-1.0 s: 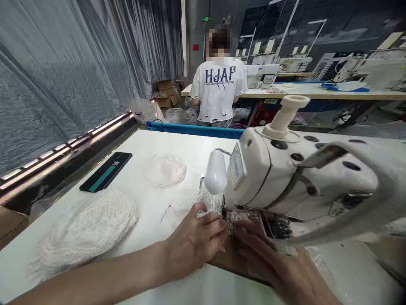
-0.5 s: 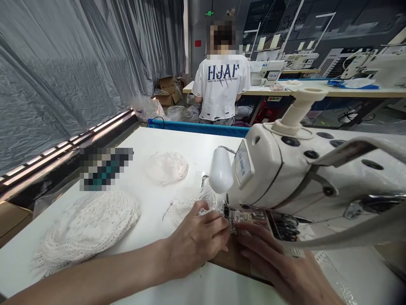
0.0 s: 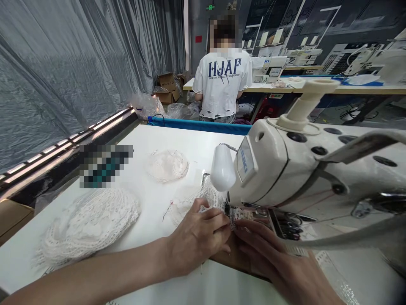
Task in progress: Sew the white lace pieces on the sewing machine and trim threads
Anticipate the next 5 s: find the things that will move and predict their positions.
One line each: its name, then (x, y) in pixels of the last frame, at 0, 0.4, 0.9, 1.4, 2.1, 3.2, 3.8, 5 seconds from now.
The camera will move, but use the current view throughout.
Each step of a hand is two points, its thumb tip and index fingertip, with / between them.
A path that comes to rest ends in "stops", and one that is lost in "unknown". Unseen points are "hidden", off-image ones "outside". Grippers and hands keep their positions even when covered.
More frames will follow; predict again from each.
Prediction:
white lace piece with sheer lining: (206, 201) (206, 201) (204, 200) (205, 200) (210, 191) (238, 281) (233, 236) (244, 226)
left hand: (236, 246)/(230, 231) (235, 244)/(230, 231) (234, 243)/(227, 233) (234, 240)/(224, 236) (228, 225)/(223, 217) (205, 229)/(225, 237) (216, 236)/(216, 241) (219, 234)/(225, 237)
right hand: (249, 245)/(239, 235) (251, 245)/(238, 236) (251, 246)/(233, 231) (247, 244)/(230, 230) (262, 243)/(250, 231) (248, 262)/(241, 246) (240, 262)/(233, 221) (248, 264)/(230, 255)

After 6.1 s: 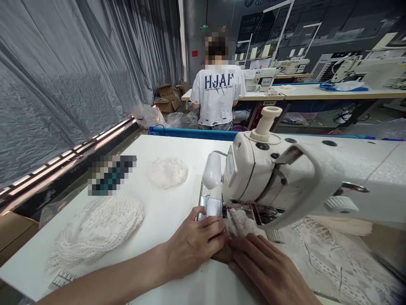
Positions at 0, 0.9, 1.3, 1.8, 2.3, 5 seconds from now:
left hand: (221, 240)/(231, 235) (219, 229)/(228, 223) (216, 229)/(226, 222) (195, 228)/(215, 219) unknown
right hand: (239, 258)/(233, 262) (232, 261)/(228, 235) (232, 252)/(227, 235) (229, 250)/(229, 254) unknown

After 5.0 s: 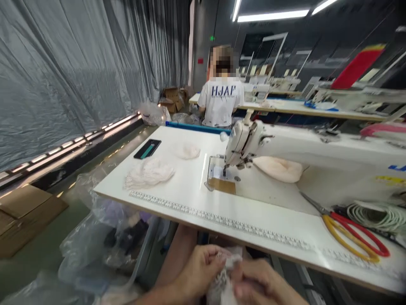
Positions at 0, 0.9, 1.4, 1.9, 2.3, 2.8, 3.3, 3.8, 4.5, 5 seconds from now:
white lace piece with sheer lining: (223, 278) (239, 303) (235, 286) (226, 287) (228, 285) (227, 285) (226, 289) (226, 287) (224, 289) (227, 293)
left hand: (234, 259)/(235, 260) (236, 262)/(243, 263) (239, 267)/(243, 265) (228, 276)/(231, 278) (224, 272)/(224, 282) (234, 284)/(231, 284) (226, 285)/(219, 285) (226, 284)/(221, 282) (228, 284)/(222, 284) (226, 295)/(222, 294)
right hand: (232, 280)/(242, 296) (232, 270)/(238, 283) (228, 261)/(231, 270) (239, 287)/(238, 283) (234, 297)/(232, 288) (234, 291)/(244, 299) (240, 300)/outside (238, 296)/outside (239, 299)/outside (237, 301)/outside

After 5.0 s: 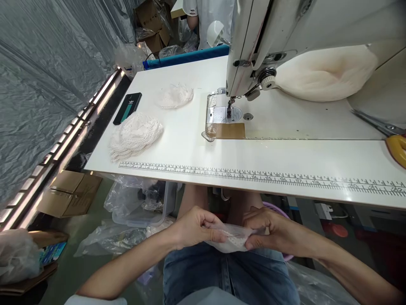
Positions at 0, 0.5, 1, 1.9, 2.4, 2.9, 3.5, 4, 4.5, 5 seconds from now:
white lace piece with sheer lining: (232, 238) (237, 242) (232, 242) (235, 238) (238, 248) (230, 250) (226, 247) (225, 248) (227, 248) (223, 247)
left hand: (231, 241)/(229, 237) (231, 252)/(232, 239) (233, 251)/(229, 241) (234, 244)/(232, 238) (232, 246)/(229, 249) (221, 245)/(216, 247) (210, 241)/(210, 241) (211, 245)/(213, 241) (214, 245)/(216, 239) (215, 245)/(217, 240)
right hand: (243, 247)/(246, 252) (249, 248)/(260, 257) (241, 247)/(245, 253) (240, 241)/(249, 247) (242, 255)/(248, 262) (247, 269)/(245, 261) (241, 257)/(246, 266) (241, 260)/(240, 263) (239, 258)/(244, 266) (233, 261)/(239, 261)

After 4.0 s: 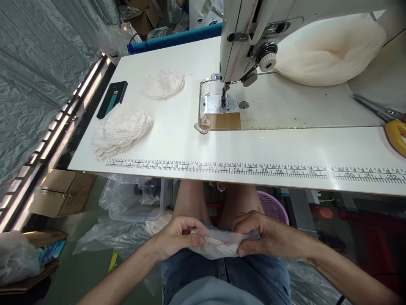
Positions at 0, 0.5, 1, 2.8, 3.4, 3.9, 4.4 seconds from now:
white lace piece with sheer lining: (221, 243) (222, 244) (218, 242) (242, 213) (271, 225) (295, 235) (291, 224)
left hand: (206, 242)/(209, 236) (209, 243)/(212, 235) (210, 242)/(213, 235) (250, 230)/(232, 212) unknown

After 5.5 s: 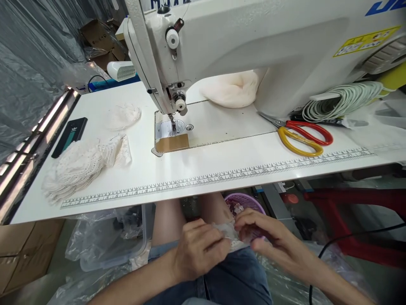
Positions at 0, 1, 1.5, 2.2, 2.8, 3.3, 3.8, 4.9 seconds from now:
white lace piece with sheer lining: (231, 236) (228, 246) (209, 256) (200, 247) (204, 247) (211, 274) (184, 230) (168, 141)
left hand: (227, 242)/(232, 244) (220, 237)/(226, 241) (213, 248)/(205, 252) (201, 253)/(196, 252) (206, 250)/(202, 249) (215, 261)/(213, 254) (188, 217)/(187, 208) unknown
right hand: (246, 236)/(236, 230) (229, 273)/(226, 226) (219, 250)/(228, 260) (209, 249)/(214, 253) (208, 246)/(214, 251) (220, 225)/(210, 213) (203, 205)/(193, 214) (177, 139)/(174, 146)

